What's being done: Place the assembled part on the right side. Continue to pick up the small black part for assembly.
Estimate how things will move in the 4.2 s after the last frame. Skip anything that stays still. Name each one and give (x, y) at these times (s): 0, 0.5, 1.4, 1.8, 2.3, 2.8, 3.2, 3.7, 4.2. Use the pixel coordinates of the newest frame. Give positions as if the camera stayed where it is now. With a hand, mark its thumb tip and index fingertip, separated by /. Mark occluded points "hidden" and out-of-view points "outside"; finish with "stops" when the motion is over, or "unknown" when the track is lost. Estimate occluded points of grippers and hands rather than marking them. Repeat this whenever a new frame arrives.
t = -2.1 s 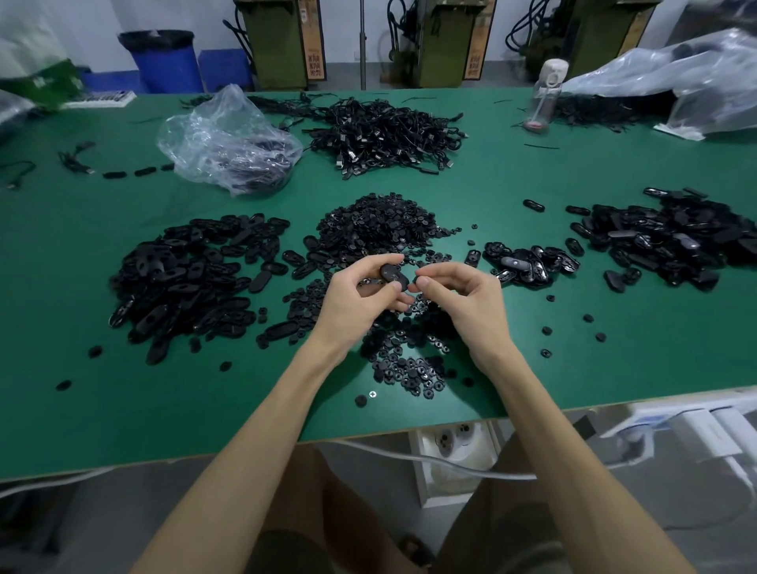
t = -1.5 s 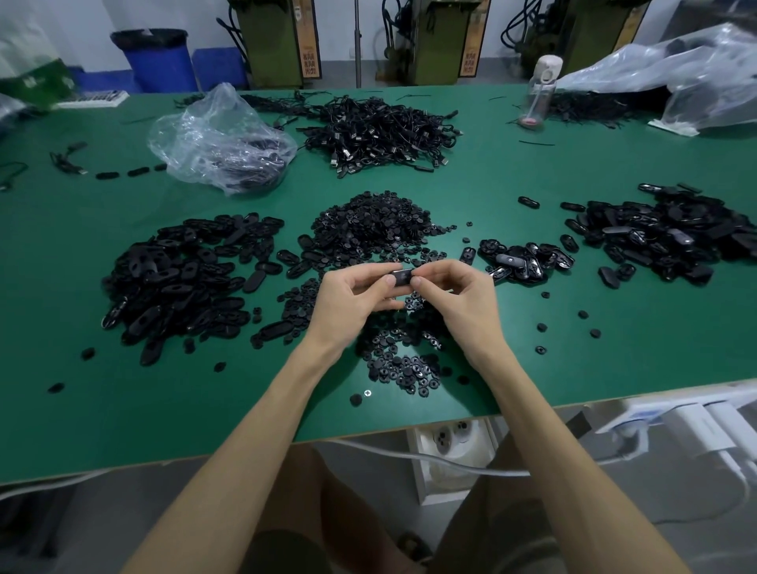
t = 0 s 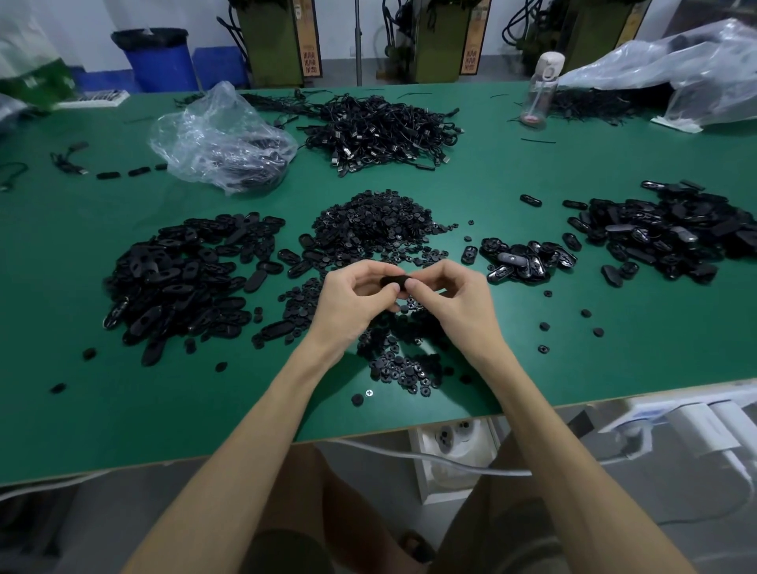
left hand: (394, 289)/(400, 276) (390, 288)/(402, 272) (398, 290)/(402, 278) (397, 291)/(403, 280) (391, 295)/(398, 285) (398, 284)/(404, 270) (378, 267)/(394, 258) (264, 266)/(281, 252) (306, 245)/(305, 250)
right hand: (410, 283)/(411, 283) (413, 282)/(415, 284) (409, 286)/(410, 283) (411, 288)/(412, 287) (404, 294)/(410, 291) (416, 283)/(418, 281) (484, 261)/(485, 259) (481, 261)/(504, 248) (385, 299)/(391, 277)

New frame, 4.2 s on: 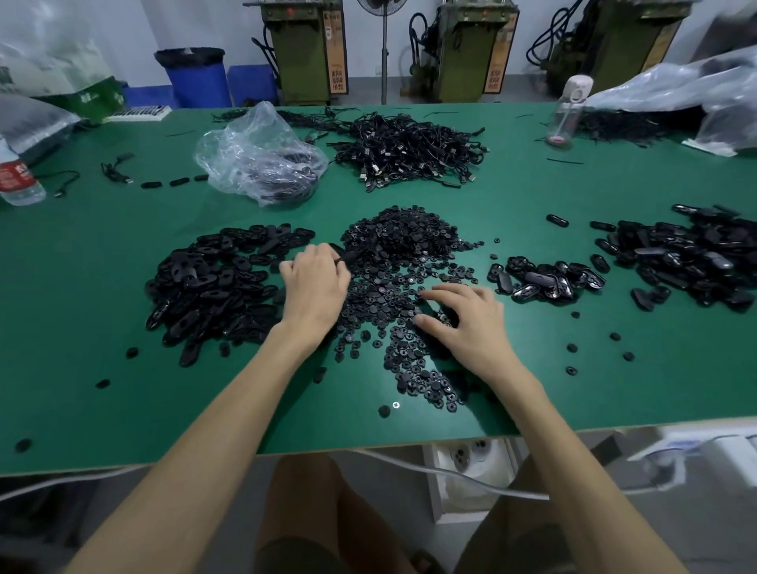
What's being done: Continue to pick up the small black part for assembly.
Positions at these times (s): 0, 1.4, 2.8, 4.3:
left hand: (337, 257)/(335, 262) (422, 295)/(430, 286) (421, 297)/(426, 293) (432, 302)/(434, 305)
right hand: (412, 313)/(418, 292) (447, 290)/(448, 288) (448, 293)/(445, 289) (445, 298)/(444, 293)

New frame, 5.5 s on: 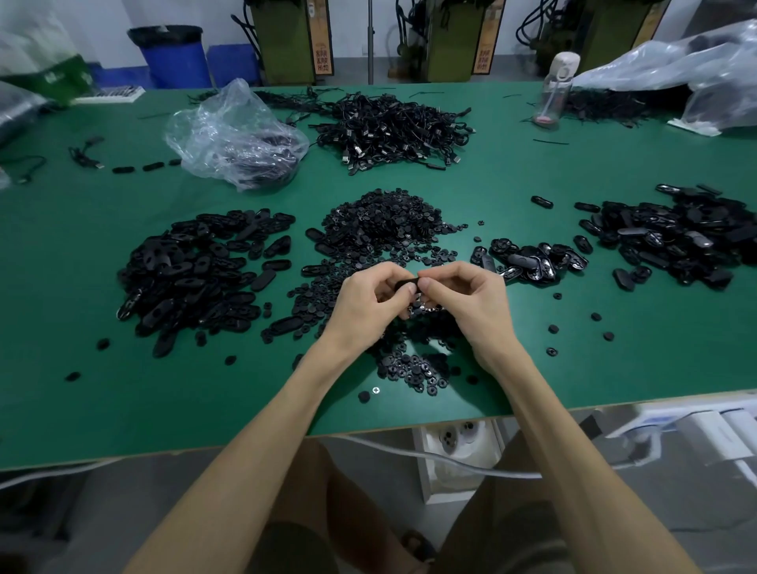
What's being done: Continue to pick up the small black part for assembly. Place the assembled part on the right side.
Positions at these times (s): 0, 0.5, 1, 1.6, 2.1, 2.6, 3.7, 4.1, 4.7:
black oval plastic shell: (409, 284) (477, 250) hidden hidden hidden hidden hidden hidden hidden
black oval plastic shell: hidden hidden hidden (406, 265) (404, 271) (413, 273) (405, 270) (416, 281) (407, 283)
left hand: (411, 287)/(416, 287) (362, 256)/(378, 242) (268, 248)/(273, 249) (399, 271)/(402, 261) (398, 281)/(408, 260) (408, 286)/(415, 264) (400, 276)/(403, 266) (416, 289)/(416, 280) (408, 290)/(416, 278)
right hand: (421, 285)/(422, 279) (486, 263)/(489, 253) (468, 265)/(507, 235) (401, 301)/(405, 299) (428, 279)/(426, 270) (426, 279)/(428, 275) (427, 279)/(409, 256) (426, 273)/(420, 272) (420, 282)/(422, 283)

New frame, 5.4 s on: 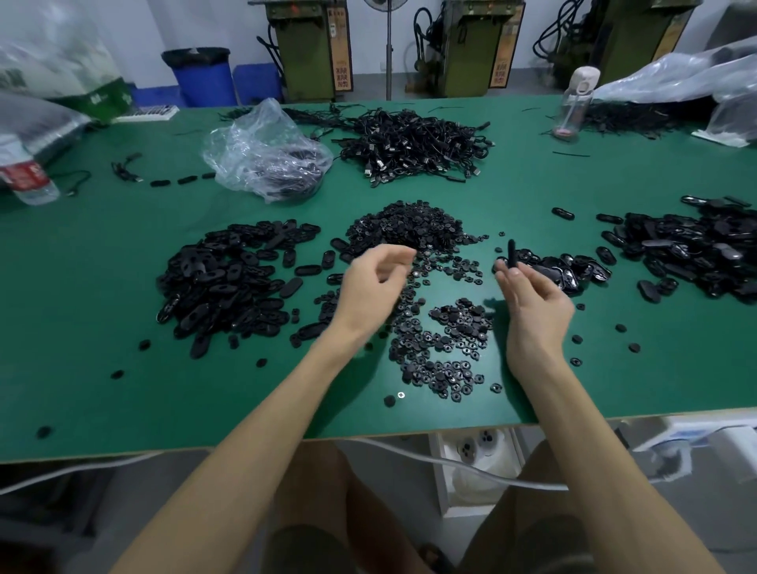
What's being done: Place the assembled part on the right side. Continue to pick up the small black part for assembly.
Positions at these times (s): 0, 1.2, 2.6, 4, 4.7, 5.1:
black oval plastic shell: hidden (418, 266) (435, 286) (432, 277) (439, 285) (442, 281)
left hand: (400, 270)/(413, 252) (417, 268)/(418, 267) (428, 291)/(437, 275) (428, 279)/(423, 276) (440, 291)/(437, 289) (436, 287)/(439, 287)
right hand: (508, 275)/(512, 265) (431, 305)/(437, 306) (456, 284)/(451, 281) (453, 285)/(452, 282) (453, 286)/(451, 283) (449, 284)/(452, 272)

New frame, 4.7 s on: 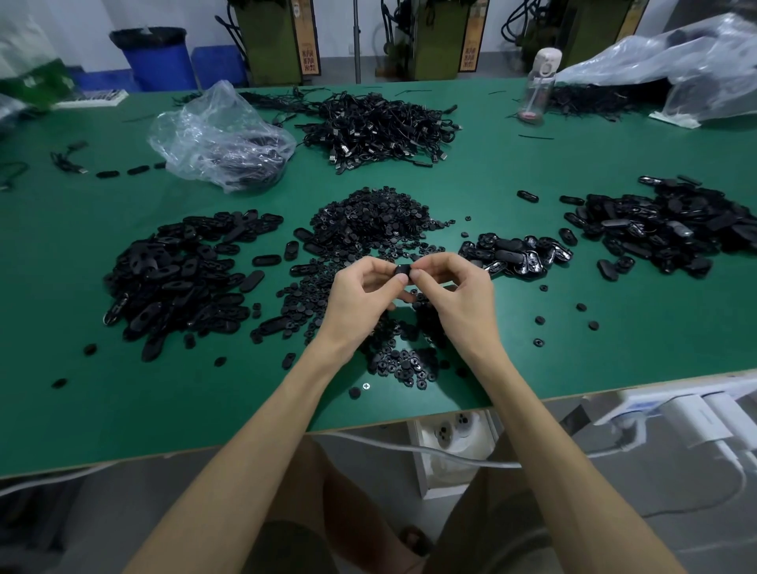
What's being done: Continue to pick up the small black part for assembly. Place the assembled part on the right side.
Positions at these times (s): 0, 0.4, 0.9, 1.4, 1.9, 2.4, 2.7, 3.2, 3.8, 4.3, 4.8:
left hand: (404, 278)/(401, 277) (400, 275)/(403, 275) (403, 273)/(407, 272) (405, 278)/(408, 279) (403, 288)/(404, 285) (400, 278)/(403, 275) (404, 269)/(410, 258) (235, 265)/(236, 238) (235, 244)/(233, 240) (367, 273)/(369, 264) (364, 276)/(366, 263)
right hand: (417, 273)/(414, 269) (412, 271)/(415, 258) (411, 274)/(411, 265) (414, 278)/(411, 267) (410, 282)/(405, 273) (418, 275)/(409, 266) (425, 270)/(417, 258) (467, 262)/(512, 233) (384, 300)/(387, 284) (389, 299)/(395, 298) (398, 293)/(391, 295)

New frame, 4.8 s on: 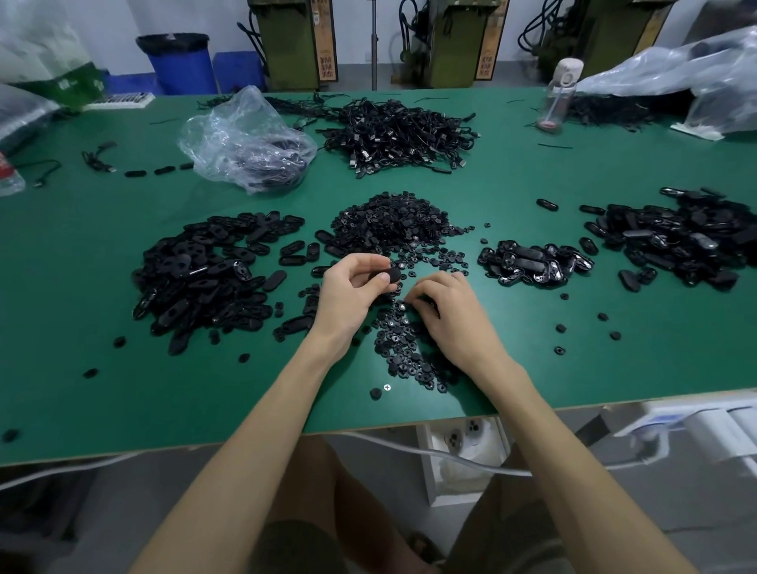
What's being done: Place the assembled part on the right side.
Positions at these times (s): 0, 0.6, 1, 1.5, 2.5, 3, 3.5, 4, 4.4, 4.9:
black oval plastic shell: (388, 275) (398, 278) (399, 282) (410, 292) (394, 280) (389, 278) (392, 280) (401, 290) (408, 279) (416, 285)
left hand: (385, 279)/(387, 266) (397, 282)/(397, 267) (400, 286)/(401, 272) (419, 298)/(419, 289) (399, 288)/(403, 268) (395, 284)/(403, 264) (401, 283)/(403, 272) (404, 281)/(400, 272) (394, 278)/(393, 271) (403, 287)/(399, 283)
right hand: (419, 297)/(411, 298) (445, 274)/(432, 273) (450, 273)/(434, 272) (430, 279)/(423, 279) (453, 272)/(451, 274) (455, 273)/(440, 267) (449, 277)/(437, 275) (436, 286)/(430, 274) (429, 287)/(431, 272) (427, 287)/(434, 268)

